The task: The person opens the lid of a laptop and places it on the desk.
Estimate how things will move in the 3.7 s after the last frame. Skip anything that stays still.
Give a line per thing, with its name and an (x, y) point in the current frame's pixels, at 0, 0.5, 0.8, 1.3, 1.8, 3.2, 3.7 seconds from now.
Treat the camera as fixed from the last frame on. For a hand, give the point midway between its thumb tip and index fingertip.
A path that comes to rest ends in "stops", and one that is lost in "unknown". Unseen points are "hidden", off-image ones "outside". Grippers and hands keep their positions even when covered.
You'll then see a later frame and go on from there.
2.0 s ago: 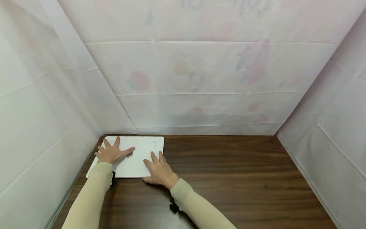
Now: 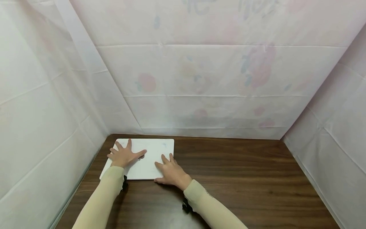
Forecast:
white laptop: (140, 158) (142, 159) (143, 160) (145, 160) (147, 161) (153, 162) (154, 162)
right hand: (149, 172) (152, 175) (153, 175) (155, 176) (158, 176) (165, 178) (166, 178)

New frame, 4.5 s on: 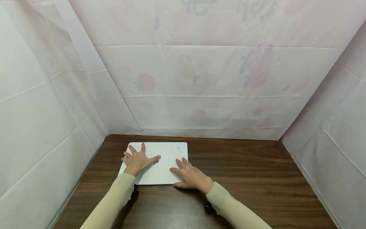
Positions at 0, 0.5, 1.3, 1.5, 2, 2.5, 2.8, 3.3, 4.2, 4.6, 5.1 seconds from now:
white laptop: (155, 162) (157, 162) (159, 163) (159, 163) (160, 163) (162, 163) (163, 164) (164, 164) stops
right hand: (167, 178) (168, 178) (170, 178) (171, 179) (173, 179) stops

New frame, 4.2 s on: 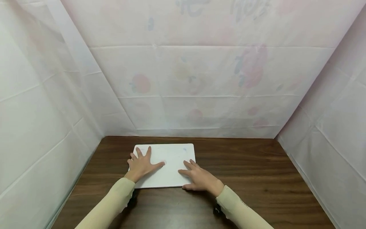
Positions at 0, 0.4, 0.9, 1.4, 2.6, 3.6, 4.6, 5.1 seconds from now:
white laptop: (163, 164) (163, 164) (163, 164) (164, 164) (168, 164) (173, 163) (177, 163) (179, 164)
left hand: (150, 155) (145, 159) (145, 167) unknown
right hand: (176, 180) (176, 180) (176, 180) (176, 180) (181, 180) (186, 180) (190, 179) (192, 180)

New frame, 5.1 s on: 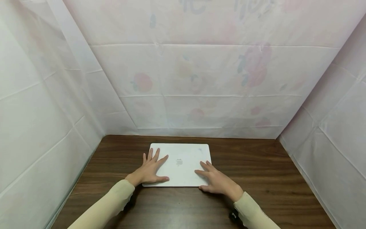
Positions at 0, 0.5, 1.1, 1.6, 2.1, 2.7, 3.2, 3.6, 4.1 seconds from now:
white laptop: (180, 163) (181, 164) (184, 165) (185, 166) (187, 167) (189, 167) stops
right hand: (192, 180) (195, 181) (197, 181) (199, 182) (201, 183) stops

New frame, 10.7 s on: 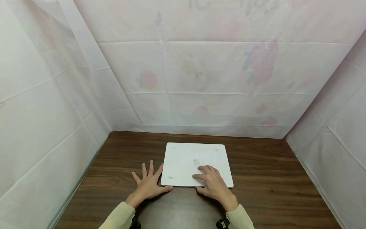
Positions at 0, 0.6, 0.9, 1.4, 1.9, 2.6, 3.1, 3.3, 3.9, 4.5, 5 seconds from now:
right hand: (189, 183) (190, 181) (190, 181) (190, 181) (191, 181) (191, 180) (192, 178) (192, 178) (192, 176) stops

